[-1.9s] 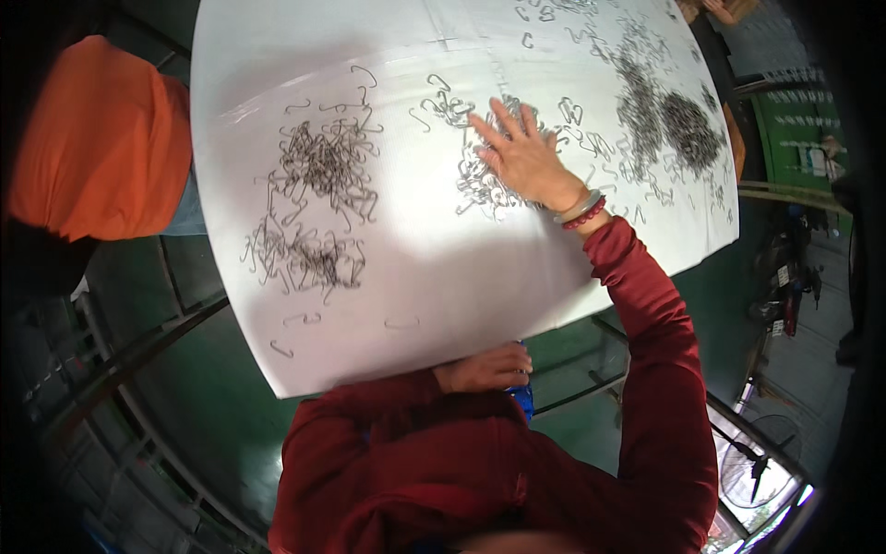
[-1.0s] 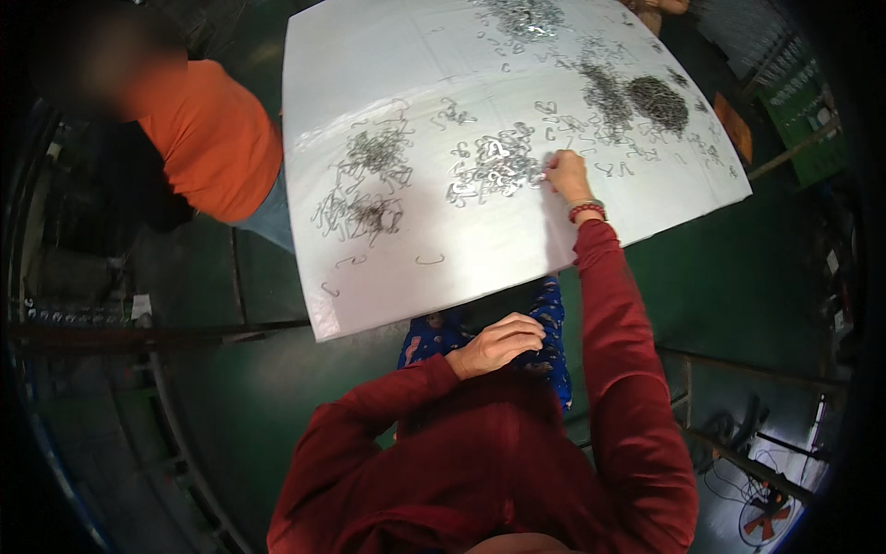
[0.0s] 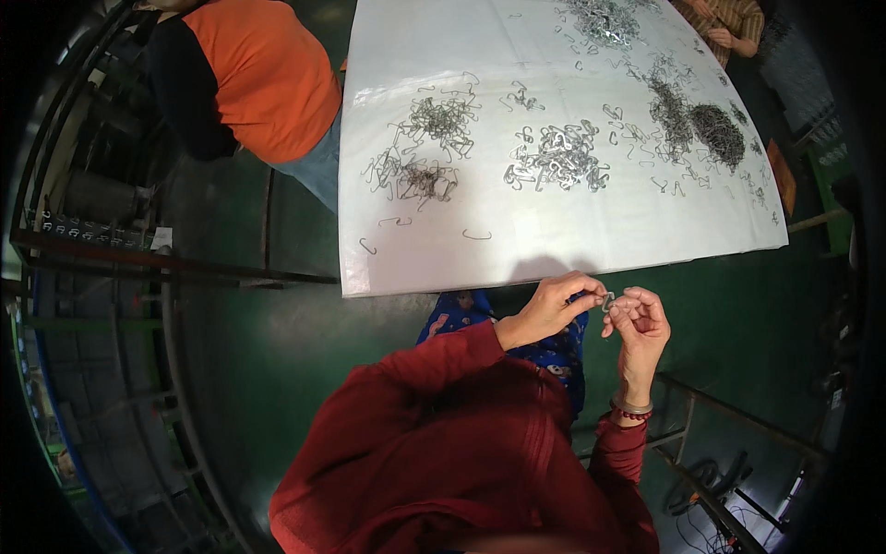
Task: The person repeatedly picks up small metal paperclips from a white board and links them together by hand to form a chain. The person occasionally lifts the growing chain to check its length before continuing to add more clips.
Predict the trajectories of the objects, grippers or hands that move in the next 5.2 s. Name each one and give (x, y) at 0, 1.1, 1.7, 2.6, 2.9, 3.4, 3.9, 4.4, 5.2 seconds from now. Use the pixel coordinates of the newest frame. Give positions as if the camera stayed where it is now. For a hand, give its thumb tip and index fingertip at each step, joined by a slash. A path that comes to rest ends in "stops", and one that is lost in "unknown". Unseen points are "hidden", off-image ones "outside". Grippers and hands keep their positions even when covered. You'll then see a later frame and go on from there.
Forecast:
chain of linked metal hooks: (592, 303) (579, 317) (600, 301) (605, 292) (594, 301) (593, 307) (603, 317) (614, 310) (581, 281)
flat silver metal hook: (609, 301) (617, 312) (635, 290) hidden hidden hidden hidden hidden hidden
flat silver metal hook: hidden hidden hidden hidden hidden (594, 193) (592, 173) (602, 202) (625, 285)
left hand: (594, 303)/(598, 292) (451, 150)/(454, 150) (539, 186)/(541, 180) (598, 290)/(603, 286) (589, 299)/(594, 295) (585, 304)/(589, 301) (599, 316)/(603, 311) (609, 313)/(613, 306) (558, 236)/(565, 210)
right hand: (617, 304)/(624, 290) (616, 316)/(634, 316) (638, 302)/(656, 299) (635, 237)/(631, 226) (602, 185)/(599, 179) (612, 187)/(604, 181) (598, 176)/(592, 168) (643, 234)/(640, 219) (639, 284)/(635, 280)

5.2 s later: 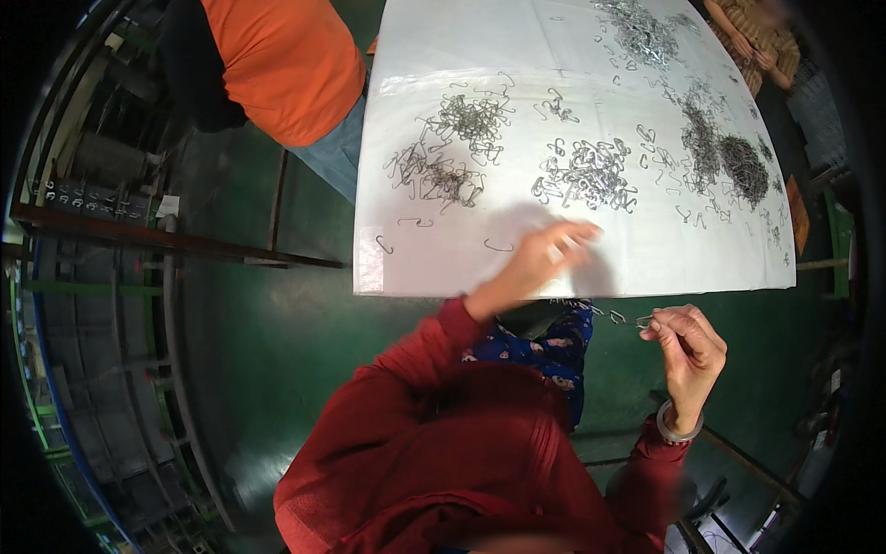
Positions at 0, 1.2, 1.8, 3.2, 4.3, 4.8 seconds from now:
chain of linked metal hooks: (604, 313) (623, 326) (657, 332) hidden hidden outside
left hand: (583, 259)/(593, 233) (521, 142)/(519, 135) (666, 307)/(673, 297) unknown
right hand: (659, 323)/(656, 319) (665, 319)/(668, 302) (682, 320)/(683, 303) unknown

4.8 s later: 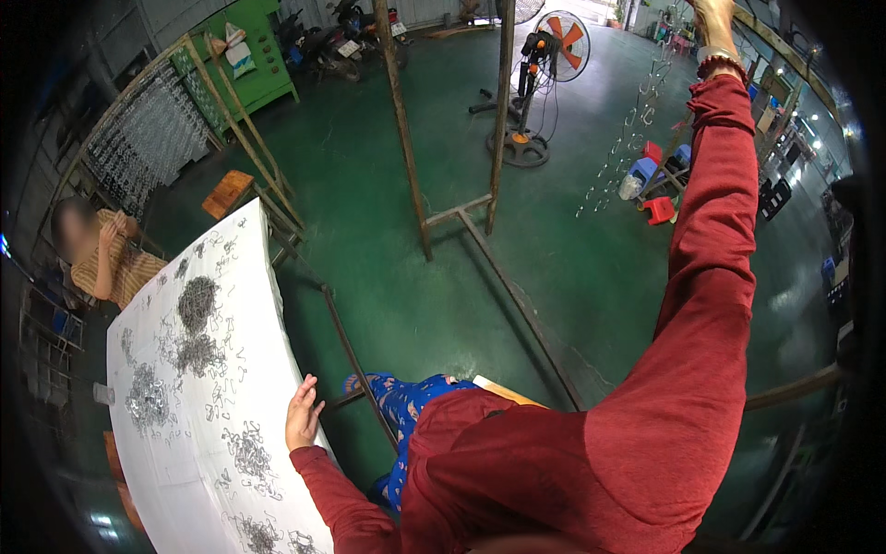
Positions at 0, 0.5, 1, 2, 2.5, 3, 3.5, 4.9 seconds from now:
chain of linked metal hooks: hidden hidden hidden hidden (279, 468) (286, 473) (300, 476) (301, 484)
left hand: (312, 390)/(312, 380) (332, 380)/(331, 366) (327, 439)/(326, 443) (298, 509)/(297, 504) (281, 494)/(282, 490) (284, 483)/(283, 481) (294, 481)/(296, 479) (299, 486)/(299, 484)

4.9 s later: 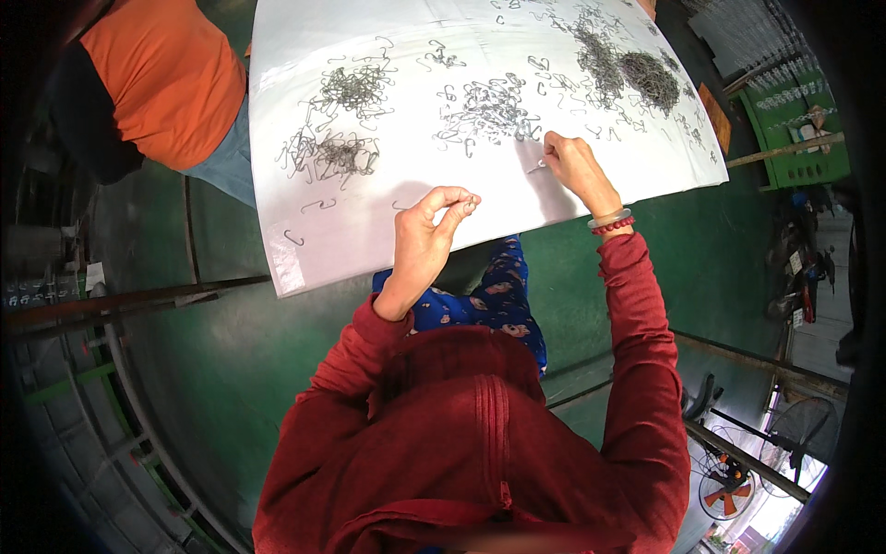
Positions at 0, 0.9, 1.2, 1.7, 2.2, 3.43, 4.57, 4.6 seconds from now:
chain of linked metal hooks: (471, 206) (467, 200) (476, 202) (513, 195) (515, 171) (559, 230) (536, 270) (534, 269)
flat silver metal hook: (537, 165) (527, 150) (523, 166) (516, 188) (528, 158) (569, 216) hidden hidden
flat silver metal hook: hidden hidden hidden hidden hidden (549, 165) (524, 166) (525, 168)
left hand: (468, 203)/(471, 203) (465, 199)/(469, 198) (470, 207)/(475, 203) (505, 196)/(503, 192) (462, 171)/(458, 144) (476, 165)/(478, 161) (530, 270)/(535, 263) (527, 271)/(532, 264)
right hand: (548, 155)/(551, 150) (532, 151)/(530, 151) (529, 173)/(527, 174) (521, 198)/(516, 195) (523, 174)/(519, 170) (572, 225)/(567, 218) (526, 165)/(534, 165) (528, 166)/(534, 165)

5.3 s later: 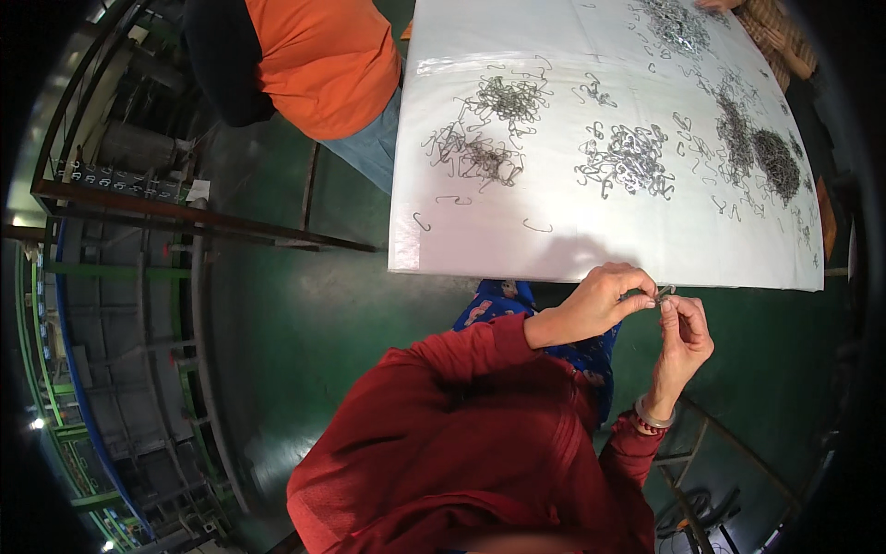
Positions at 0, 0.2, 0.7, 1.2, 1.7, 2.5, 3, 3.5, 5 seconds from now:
chain of linked metal hooks: (656, 298) (652, 296) (671, 309) (673, 319) (661, 331) (647, 328) (626, 326) (648, 313) (657, 330)
flat silver metal hook: (666, 291) (666, 291) (706, 309) (707, 327) (678, 330) hidden hidden hidden hidden
flat silver metal hook: hidden hidden hidden hidden hidden hidden hidden (676, 316) (688, 334)
left hand: (648, 303)/(648, 294) (644, 304)/(645, 291) (466, 118)/(467, 115) (472, 123)/(466, 128) (555, 168)/(556, 168) (638, 326)/(642, 322) (618, 326)/(625, 320) (639, 316)/(642, 309) (468, 149)/(466, 141)
right hand: (663, 303)/(665, 301) (663, 300)/(664, 298) (695, 321)/(700, 317) (697, 335)/(702, 330) (667, 342)/(672, 340) (665, 318)/(672, 302) (618, 193)/(616, 190) (674, 322)/(671, 327) (685, 343)/(683, 346)

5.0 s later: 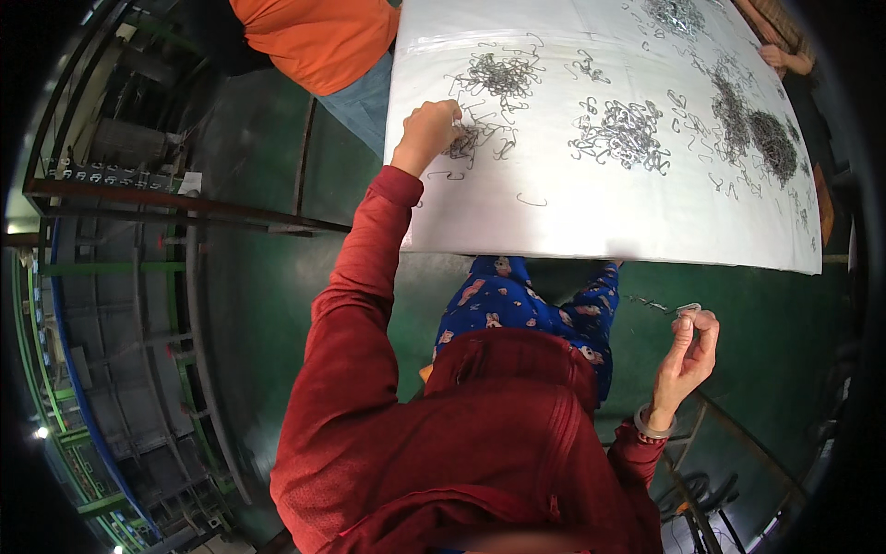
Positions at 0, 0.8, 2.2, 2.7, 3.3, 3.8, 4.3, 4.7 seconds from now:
chain of linked metal hooks: (656, 305) (644, 315) (630, 312) (642, 288) (641, 287) (628, 291) (619, 305) (614, 297)
flat silver metal hook: (688, 309) (667, 314) hidden hidden hidden hidden hidden hidden
flat silver metal hook: hidden hidden hidden (660, 279) (653, 285) (650, 294) (639, 301) (637, 298)
left hand: (459, 126)/(457, 118) (549, 143)/(549, 141) (624, 313)/(627, 306) (635, 290)/(639, 282) (634, 294)/(639, 281) (508, 151)/(503, 149) (496, 142)/(494, 137) (496, 133)/(497, 122)
right hand: (686, 318)/(684, 321) (665, 323)/(662, 326) (608, 162)/(605, 159) (678, 273)/(671, 272) (667, 287)/(670, 282) (661, 292)/(662, 287) (648, 303)/(652, 292) (643, 301)/(647, 290)

